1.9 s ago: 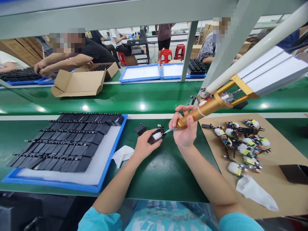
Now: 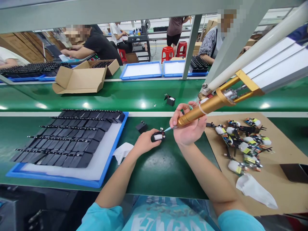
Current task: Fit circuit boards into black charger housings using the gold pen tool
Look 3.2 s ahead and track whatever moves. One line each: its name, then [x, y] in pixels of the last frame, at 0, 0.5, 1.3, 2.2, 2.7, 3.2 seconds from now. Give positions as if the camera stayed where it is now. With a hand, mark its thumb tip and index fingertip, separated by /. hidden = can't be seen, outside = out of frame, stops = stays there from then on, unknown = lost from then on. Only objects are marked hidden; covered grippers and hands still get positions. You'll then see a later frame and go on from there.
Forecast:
black charger housing: [158, 135] [159, 133] [157, 135] [143, 128] [138, 127] [119, 138]
black charger housing: [141, 127] [141, 127] [141, 127] [137, 123] [125, 131] [104, 145]
left hand: [160, 140]/[160, 133] [161, 135]/[164, 130] [163, 135]/[163, 132] [147, 127]/[144, 120] [119, 124]/[129, 117] [96, 139]/[107, 126]

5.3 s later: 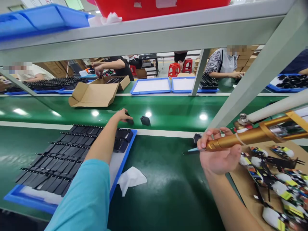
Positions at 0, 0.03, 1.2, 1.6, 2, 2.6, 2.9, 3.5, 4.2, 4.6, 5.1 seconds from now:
gold pen dispensing tool: [248, 137] [249, 137] [243, 135] [241, 138] [244, 141] [246, 150] [247, 151] [249, 152] [252, 158] [248, 149] [246, 146]
black charger housing: [145, 121] [145, 121] [179, 142] [168, 161] [169, 162] [168, 162] [168, 164] [170, 163] [174, 167] [167, 163] [170, 159]
left hand: [132, 117]/[128, 112] [134, 118]/[130, 113] [181, 152]/[183, 134] [172, 175]/[172, 146] [171, 170]/[172, 157] [173, 167]/[169, 156] [172, 169]/[168, 158] [174, 169]/[170, 157] [180, 172]/[174, 160] [170, 170]/[167, 161] [174, 161]/[176, 154]
right hand: [241, 145]/[222, 131] [241, 145]/[222, 131] [236, 145]/[219, 131] [234, 147]/[218, 134] [235, 149]/[216, 134] [236, 159]/[213, 140] [236, 161]/[212, 149] [239, 163]/[214, 143] [240, 171]/[212, 149] [253, 161]/[215, 138] [249, 157]/[216, 136]

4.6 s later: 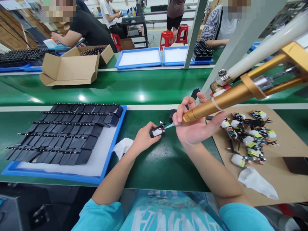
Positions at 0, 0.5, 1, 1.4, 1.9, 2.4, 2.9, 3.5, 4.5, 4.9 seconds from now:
gold pen dispensing tool: [227, 99] [226, 98] [224, 98] [223, 97] [223, 96] [218, 94] [216, 95] [221, 92] stops
black charger housing: [156, 132] [159, 128] [160, 130] [159, 132] [148, 123] [128, 121] stops
black charger housing: [195, 94] [195, 94] [195, 94] [195, 94] [195, 94] [195, 94] [164, 98] [165, 133] [162, 135] [167, 139]
left hand: [160, 137]/[157, 130] [164, 130]/[165, 124] [160, 132]/[164, 122] [163, 131]/[165, 128] [150, 125]/[150, 117] [151, 110]/[140, 95] [161, 104]/[155, 95] [162, 131]/[163, 126] [164, 137]/[165, 126] [162, 132]/[162, 126]
right hand: [229, 109]/[199, 95] [226, 106]/[199, 94] [224, 106]/[200, 93] [224, 106]/[200, 93] [226, 102]/[203, 92] [227, 100]/[204, 94] [226, 100]/[204, 94] [227, 99]/[205, 91] [226, 100]/[203, 92] [224, 101]/[201, 94]

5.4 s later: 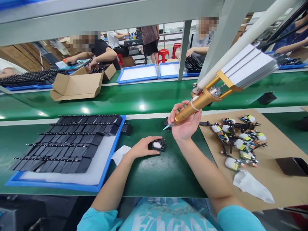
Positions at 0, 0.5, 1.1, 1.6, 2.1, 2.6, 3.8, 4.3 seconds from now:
gold pen dispensing tool: [198, 103] [199, 108] [198, 108] [197, 110] [197, 109] [198, 107] stops
black charger housing: [157, 145] [150, 135] [150, 136] [156, 139] [154, 136] [151, 138] [156, 138] [127, 123]
left hand: [159, 153]/[163, 139] [156, 140]/[152, 133] [155, 140]/[153, 133] [164, 143]/[160, 135] [161, 142]/[156, 134] [157, 141]/[157, 133] [162, 142]/[163, 136] [136, 126]/[133, 120]
right hand: [202, 108]/[184, 104] [183, 117]/[178, 108] [190, 118]/[178, 110] [186, 122]/[174, 115] [187, 121]/[176, 110] [189, 117]/[180, 106] [188, 115]/[180, 105] [188, 113]/[182, 105]

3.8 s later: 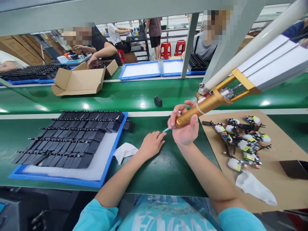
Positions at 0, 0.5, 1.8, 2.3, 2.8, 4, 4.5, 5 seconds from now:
black charger housing: [159, 136] [130, 120] [133, 125] stops
black charger housing: [158, 101] [158, 101] [155, 138] [154, 138] [157, 134] [153, 135] [158, 137] [156, 135]
left hand: [164, 141]/[166, 135] [138, 124]/[136, 117] [157, 137]/[158, 129] [157, 141]/[158, 131] [155, 135]/[156, 129] [159, 139]/[156, 131] [164, 142]/[162, 132] [162, 141]/[159, 132]
right hand: [195, 114]/[187, 104] [196, 113]/[189, 104] [194, 110]/[189, 102] [194, 109]/[190, 102] [192, 111]/[189, 103] [196, 117]/[187, 107] [194, 121]/[183, 114] [194, 122]/[184, 109]

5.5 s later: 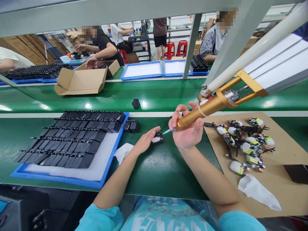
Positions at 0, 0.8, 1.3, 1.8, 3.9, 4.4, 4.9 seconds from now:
gold pen dispensing tool: [209, 107] [208, 107] [208, 108] [204, 108] [199, 100] [200, 101] [209, 104]
black charger housing: [157, 137] [163, 139] [154, 129] [145, 121] hidden hidden hidden
left hand: [156, 132]/[161, 127] [164, 143]/[164, 136] [146, 117]/[139, 108] [122, 100]/[119, 97] unknown
right hand: [200, 117]/[191, 105] [199, 117]/[190, 105] [199, 117]/[191, 104] [196, 116]/[191, 104] [188, 113]/[183, 108] [189, 113]/[186, 107] [194, 111]/[190, 103]

